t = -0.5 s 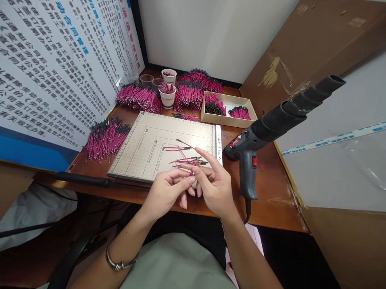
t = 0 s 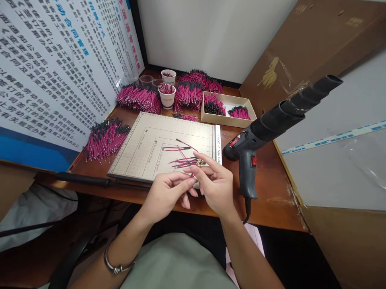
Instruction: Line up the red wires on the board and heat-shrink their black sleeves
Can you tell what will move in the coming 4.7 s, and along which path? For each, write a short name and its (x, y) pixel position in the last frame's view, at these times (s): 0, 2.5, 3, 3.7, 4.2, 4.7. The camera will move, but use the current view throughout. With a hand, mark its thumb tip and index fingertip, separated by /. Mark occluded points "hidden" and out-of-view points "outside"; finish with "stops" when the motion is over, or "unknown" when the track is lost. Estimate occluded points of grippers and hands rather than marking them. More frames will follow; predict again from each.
right hand: (189, 164)/(185, 153) (214, 182)/(219, 170) stops

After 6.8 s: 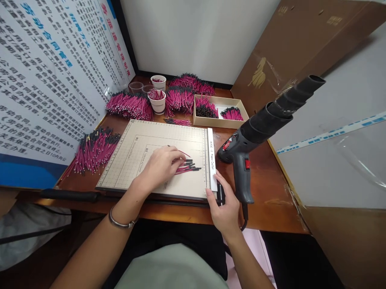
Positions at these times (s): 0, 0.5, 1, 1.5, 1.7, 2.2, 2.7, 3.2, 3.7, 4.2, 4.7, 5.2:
bunch of red wires with black sleeves: (184, 166) (184, 166) (185, 170) (195, 168) (188, 168) (195, 167) (194, 163) (196, 162) (200, 166) stops
left hand: (182, 159)/(186, 161) (181, 157)/(183, 161) (182, 171)/(189, 168) (193, 170)/(196, 165) (196, 181)/(196, 163) (205, 183)/(202, 162) (207, 183)/(207, 165) (204, 183)/(204, 166) (199, 171)/(204, 156) (202, 177)/(202, 165) (207, 180)/(204, 162) (207, 179)/(205, 160)

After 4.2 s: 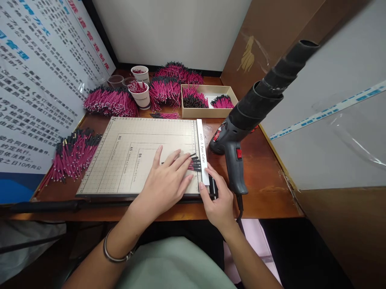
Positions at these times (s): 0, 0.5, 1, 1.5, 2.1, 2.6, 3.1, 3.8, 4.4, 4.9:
red wire with black sleeve: hidden hidden hidden hidden hidden (180, 164) (206, 189) (184, 177) hidden hidden
left hand: (192, 172)/(192, 159) (197, 175)/(195, 155) (198, 173)/(195, 153) (172, 153)/(174, 154) (169, 159)/(169, 162) (167, 162)/(167, 167) (179, 184)/(181, 190) (172, 174)/(174, 177) (194, 189)/(192, 168) (195, 186)/(190, 164)
right hand: (203, 182)/(203, 168) (202, 182)/(202, 167) (202, 182)/(203, 168) (202, 182)/(203, 168) (202, 182)/(203, 168) (201, 184)/(204, 171) (188, 187)/(182, 188) (194, 177)/(191, 169) (196, 185)/(196, 172) (198, 185)/(197, 173)

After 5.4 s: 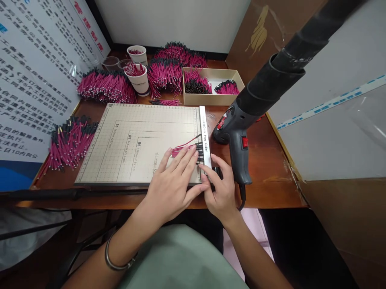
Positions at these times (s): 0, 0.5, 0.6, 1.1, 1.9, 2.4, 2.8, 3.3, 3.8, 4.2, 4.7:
bunch of red wires with black sleeves: (189, 150) (190, 152) (190, 152) (188, 151) (188, 149) (191, 151) (192, 150) (193, 157) (193, 160) (187, 159) (185, 159)
left hand: (206, 183)/(197, 153) (197, 179)/(188, 153) (199, 180)/(191, 154) (206, 182)/(196, 155) (208, 186)/(193, 155) (196, 159)/(191, 142) (188, 139)/(193, 140) (189, 148)/(194, 150) (189, 166)/(195, 147) (202, 178)/(200, 155) (200, 178)/(200, 155)
right hand: (204, 175)/(198, 164) (203, 175)/(198, 164) (203, 175)/(198, 163) (203, 175)/(196, 162) (203, 174)/(196, 162) (202, 174)/(196, 161) (202, 173)/(197, 163) (203, 174)/(198, 162) (202, 174)/(202, 159) (206, 176)/(207, 157) (203, 177)/(197, 168)

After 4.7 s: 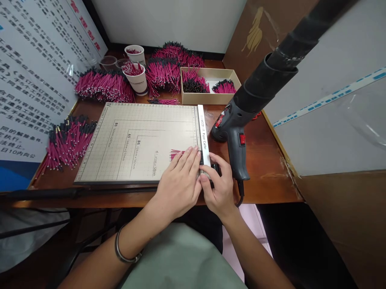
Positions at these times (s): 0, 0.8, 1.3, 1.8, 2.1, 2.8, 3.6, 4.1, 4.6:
left hand: (200, 175)/(199, 152) (203, 175)/(202, 152) (172, 165)/(170, 142) (167, 152)/(174, 147) (173, 145)/(175, 150) (172, 149)/(177, 154) (172, 150)/(177, 155) (171, 151)/(172, 155) (171, 150)/(169, 153)
right hand: (203, 174)/(197, 166) (207, 174)/(207, 161) (168, 178)/(181, 148) (161, 176)/(180, 148) (163, 177)/(182, 149) (162, 178)/(183, 149) (164, 176)/(182, 149) (164, 177)/(182, 149) (163, 177)/(178, 150)

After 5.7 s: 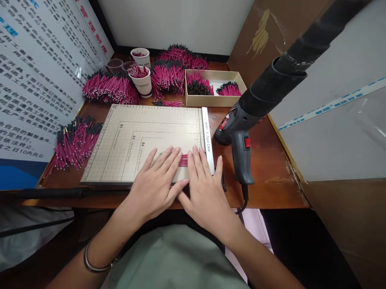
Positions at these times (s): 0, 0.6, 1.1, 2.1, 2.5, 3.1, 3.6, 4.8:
bunch of red wires with black sleeves: (184, 160) (201, 162) (183, 143) (179, 140) stops
red wire with black sleeve: hidden hidden hidden (181, 147) (181, 150) (179, 165) (179, 167) (176, 167)
left hand: (185, 178)/(183, 153) (206, 176)/(200, 152) (185, 156)/(181, 136) (177, 146)/(178, 147) (178, 146)/(177, 150) (177, 161)/(175, 165) (179, 164)/(176, 169) (179, 148)/(177, 153)
right hand: (180, 182)/(184, 152) (213, 161)/(215, 138) (196, 139)/(198, 124) (183, 183)/(192, 159) (183, 183)/(191, 159) (181, 188)/(191, 165) (182, 188)/(188, 169) (180, 175)/(189, 154)

